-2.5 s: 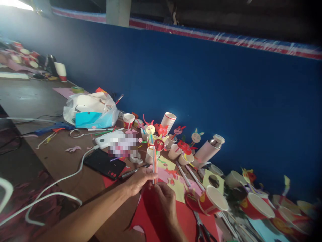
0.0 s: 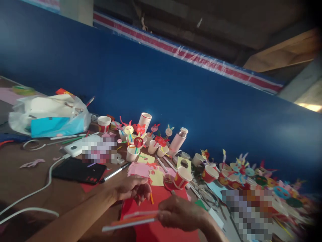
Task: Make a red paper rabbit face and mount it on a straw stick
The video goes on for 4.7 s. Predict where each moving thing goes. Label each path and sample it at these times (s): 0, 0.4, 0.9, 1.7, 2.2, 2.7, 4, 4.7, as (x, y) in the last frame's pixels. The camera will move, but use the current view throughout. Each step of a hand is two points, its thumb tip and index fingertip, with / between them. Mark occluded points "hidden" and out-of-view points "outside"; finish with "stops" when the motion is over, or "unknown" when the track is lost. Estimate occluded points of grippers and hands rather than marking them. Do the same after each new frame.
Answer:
bunch of white and orange straws: (133, 221) (129, 220) (127, 215) (136, 196) (136, 196) (135, 198) (130, 181) (125, 163)
left hand: (148, 178)/(150, 193) (153, 196)/(153, 215) (148, 204)/(151, 214) (148, 177)/(149, 183) (149, 177)/(150, 183) (149, 178)/(149, 183) (142, 163)/(143, 170) (134, 151)/(136, 156)
right hand: (160, 211)/(162, 225) (154, 205)/(153, 217) (149, 202)/(151, 211) (156, 173)/(151, 168) (150, 181)/(146, 172) (150, 180)/(145, 174) (153, 168)/(151, 163) (146, 159)/(145, 155)

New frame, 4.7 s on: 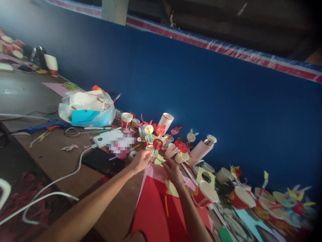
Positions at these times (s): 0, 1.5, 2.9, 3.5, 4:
right hand: (164, 163)/(163, 158) (164, 161)/(161, 164) (169, 157)/(163, 160) (172, 164)/(167, 164) (173, 174)/(170, 174)

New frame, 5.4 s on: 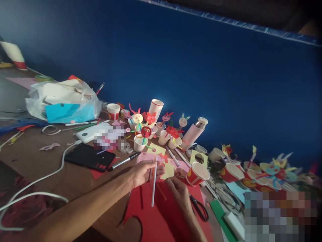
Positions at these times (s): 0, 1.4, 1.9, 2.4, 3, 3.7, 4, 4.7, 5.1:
bunch of white and orange straws: (154, 183) (158, 190) (158, 190) (159, 190) (162, 189) stops
left hand: (158, 163)/(160, 164) (163, 169)/(164, 171) (163, 170)/(165, 171) (165, 169)/(166, 173) (164, 167)/(167, 170) (165, 172)/(165, 174) (166, 172)/(165, 173) (166, 172)/(168, 178) (165, 171)/(168, 175)
right hand: (168, 180)/(167, 186) (160, 188)/(156, 188) (157, 183)/(156, 191) (158, 183)/(160, 193) (160, 183)/(162, 192) (161, 184)/(164, 192) (161, 183)/(163, 191) (161, 183)/(161, 192) (159, 183)/(160, 192)

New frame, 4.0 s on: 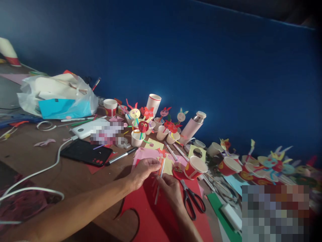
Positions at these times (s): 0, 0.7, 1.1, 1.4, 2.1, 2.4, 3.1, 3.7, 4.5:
bunch of white and orange straws: (159, 182) (159, 181) (158, 181) (157, 180) (156, 178) (157, 177) (160, 179) (157, 185) (156, 193)
left hand: (162, 165)/(162, 167) (162, 165)/(165, 171) (162, 165)/(165, 169) (162, 163)/(163, 167) (160, 161)/(162, 164) (160, 160)/(162, 164) (161, 163)/(164, 168) (164, 167)/(167, 173) (166, 172)/(165, 183)
right hand: (158, 176)/(160, 184) (157, 177)/(157, 185) (156, 177)/(157, 185) (158, 175)/(159, 186) (158, 176)/(157, 183) (159, 176)/(157, 182) (160, 176)/(161, 182) (174, 167)/(168, 165) (165, 168)/(163, 173)

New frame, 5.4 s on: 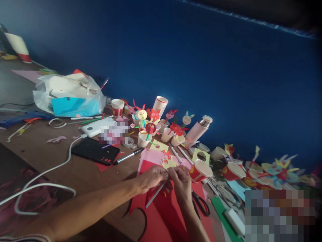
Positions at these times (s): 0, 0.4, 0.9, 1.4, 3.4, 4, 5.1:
bunch of white and orange straws: (157, 191) (155, 177) (145, 161) (145, 164) (147, 174) (146, 169) (141, 183)
black-handled scissors: (197, 200) (197, 200) (197, 200) (191, 202) (193, 197) (192, 195) (189, 191)
left hand: (173, 174)/(173, 184) (166, 161)/(167, 168) (155, 144)/(157, 150) (156, 149)/(157, 153) (158, 159)/(159, 166) (156, 155)/(157, 162) (155, 169)/(155, 178)
right hand: (171, 169)/(169, 173) (189, 169)/(184, 167) (190, 185)/(189, 186) (193, 200)/(190, 197) (200, 207)/(200, 204) (187, 191)/(186, 185) (164, 177)/(171, 168)

